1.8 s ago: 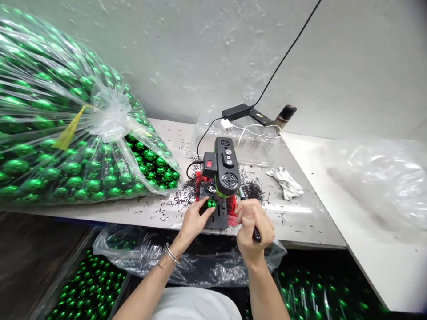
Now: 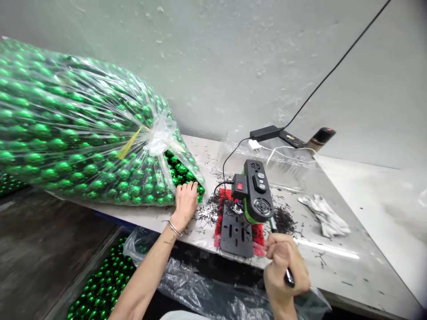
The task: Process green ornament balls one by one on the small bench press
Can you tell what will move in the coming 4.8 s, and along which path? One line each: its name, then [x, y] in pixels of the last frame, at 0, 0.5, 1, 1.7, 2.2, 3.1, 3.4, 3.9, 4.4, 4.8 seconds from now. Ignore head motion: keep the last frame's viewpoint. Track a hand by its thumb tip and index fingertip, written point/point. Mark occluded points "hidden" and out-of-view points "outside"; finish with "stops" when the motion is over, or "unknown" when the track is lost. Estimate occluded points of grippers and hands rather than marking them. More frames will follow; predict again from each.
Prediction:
black press lever handle: [282, 259] [289, 258] [289, 258] [268, 262] [262, 259] [287, 257] stops
shiny green ornament ball: hidden [214, 209] [235, 225] [238, 228] [239, 229] hidden hidden hidden hidden hidden
shiny green ornament ball: hidden hidden hidden hidden hidden hidden [199, 195] [211, 208] [236, 225] [237, 225]
left hand: [200, 189]/[200, 184] [214, 208]/[213, 203] [235, 230]/[234, 220] [237, 233]/[237, 222] [239, 233]/[238, 222] [194, 201]/[202, 198] [202, 200]/[203, 193] [210, 207]/[211, 203] [236, 230]/[235, 219] [238, 229]/[236, 219]
right hand: [276, 245]/[269, 262] [280, 240]/[272, 257] [280, 240]/[274, 256] [267, 258]/[254, 260] [263, 256]/[253, 260] [280, 239]/[271, 258] [279, 240]/[271, 259] stops

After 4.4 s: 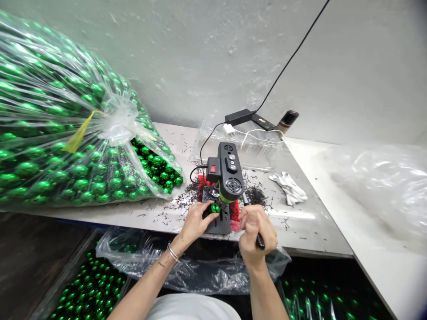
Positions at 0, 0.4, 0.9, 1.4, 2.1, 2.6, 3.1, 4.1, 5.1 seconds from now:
black press lever handle: [254, 228] [254, 230] [253, 231] [253, 231] [242, 236] [243, 236] [255, 228] [253, 230] [259, 222]
shiny green ornament ball: [215, 208] [216, 208] [212, 205] [217, 212] [218, 211] [218, 211] [209, 252] hidden hidden
left hand: [215, 213]/[214, 202] [217, 211]/[215, 203] [211, 208]/[212, 200] [216, 214]/[216, 205] [218, 215]/[216, 205] [218, 214]/[217, 204] [204, 222]/[202, 204] [175, 191]/[182, 184] [235, 277]/[235, 269]
right hand: [249, 216]/[242, 230] [248, 216]/[241, 231] [247, 217]/[241, 233] [247, 218]/[241, 232] [240, 233]/[231, 236] [241, 229]/[234, 237] [247, 216]/[242, 233] [246, 219]/[239, 235] unknown

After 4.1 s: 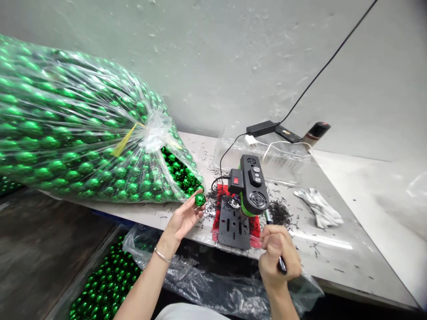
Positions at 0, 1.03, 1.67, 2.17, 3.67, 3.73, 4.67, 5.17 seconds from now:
black press lever handle: [277, 249] [283, 241] [283, 241] [283, 241] [282, 241] [281, 241] [266, 257] [266, 256]
shiny green ornament ball: hidden hidden hidden [202, 199] [238, 223] stops
left hand: [196, 198]/[202, 191] [256, 298]/[255, 290] [193, 180]/[196, 173] [199, 196]/[205, 191] [236, 225]/[235, 214] stops

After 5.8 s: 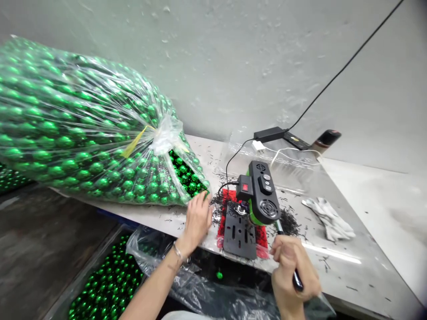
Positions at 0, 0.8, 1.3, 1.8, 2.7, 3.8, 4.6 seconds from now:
black press lever handle: [290, 263] [290, 265] [290, 265] [273, 268] [291, 263] [288, 264] [272, 266]
shiny green ornament ball: hidden [228, 219] [246, 229] [245, 228] [221, 286] hidden hidden
shiny green ornament ball: hidden [206, 194] [206, 194] [206, 194] [206, 191] [238, 225] [243, 229]
left hand: [211, 210]/[213, 198] [228, 219]/[226, 214] [244, 234]/[244, 223] [244, 235]/[243, 224] [211, 203]/[212, 197] [239, 230]/[237, 217] [246, 235]/[243, 224]
right hand: [281, 247]/[276, 264] [282, 247]/[276, 263] [282, 248]/[275, 262] [271, 260]/[261, 263] [283, 244]/[277, 262] [282, 247]/[274, 261] [274, 262]/[261, 264]

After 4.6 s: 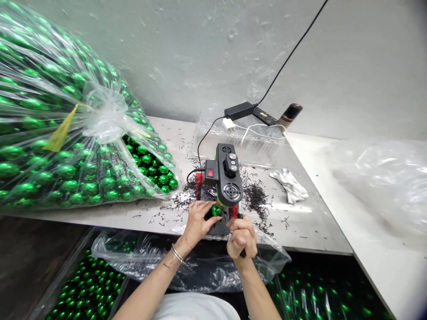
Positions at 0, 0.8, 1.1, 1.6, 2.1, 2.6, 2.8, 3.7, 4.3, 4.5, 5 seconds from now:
black press lever handle: [242, 238] [259, 229] [254, 234] [253, 236] [253, 237] [251, 237] [250, 238] [241, 239] [253, 236] stops
shiny green ornament ball: [216, 210] [211, 212] [208, 265] hidden hidden hidden hidden hidden hidden hidden hidden
shiny green ornament ball: hidden [169, 187] [169, 187] [175, 182] [197, 204] [213, 209] [216, 211] [216, 211] [198, 264] hidden hidden
left hand: [220, 215]/[217, 204] [215, 219]/[214, 207] [209, 240]/[205, 218] [179, 183]/[179, 181] [194, 198]/[197, 193] [214, 211]/[212, 201] [217, 213]/[215, 204] [218, 212]/[216, 203] [207, 256]/[210, 239] [181, 198]/[185, 192] [179, 186]/[180, 184]
right hand: [241, 237]/[231, 240] [252, 215]/[244, 233] [249, 219]/[241, 236] [246, 222]/[239, 238] [247, 222]/[239, 239] [245, 224]/[237, 239] [244, 226]/[236, 239] [240, 233]/[231, 239] [246, 222]/[239, 237] [247, 221]/[240, 239] [248, 221]/[238, 236]

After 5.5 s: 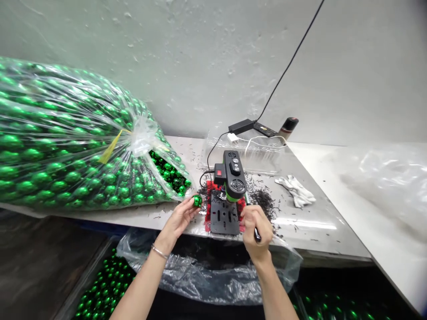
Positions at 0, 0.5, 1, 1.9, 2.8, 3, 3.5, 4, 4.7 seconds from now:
black press lever handle: [254, 225] [251, 226] [252, 227] [255, 226] [244, 231] [258, 223] [258, 221] [256, 222] [260, 215]
shiny green ornament ball: [197, 201] [222, 209] [220, 207] [225, 212] [226, 213] [225, 212] [213, 259] hidden hidden
left hand: [195, 199]/[197, 196] [223, 212]/[220, 204] [221, 210]/[219, 201] [224, 216]/[223, 207] [225, 216]/[224, 208] [225, 216]/[222, 207] [201, 223]/[203, 215] [180, 186]/[183, 185] [195, 221]/[198, 209]
right hand: [248, 214]/[242, 226] [246, 216]/[241, 225] [246, 217]/[242, 227] [249, 213]/[245, 227] [242, 226]/[237, 232] [251, 212]/[246, 225] [251, 208]/[247, 223] [250, 210]/[246, 226] [205, 218]/[200, 212]

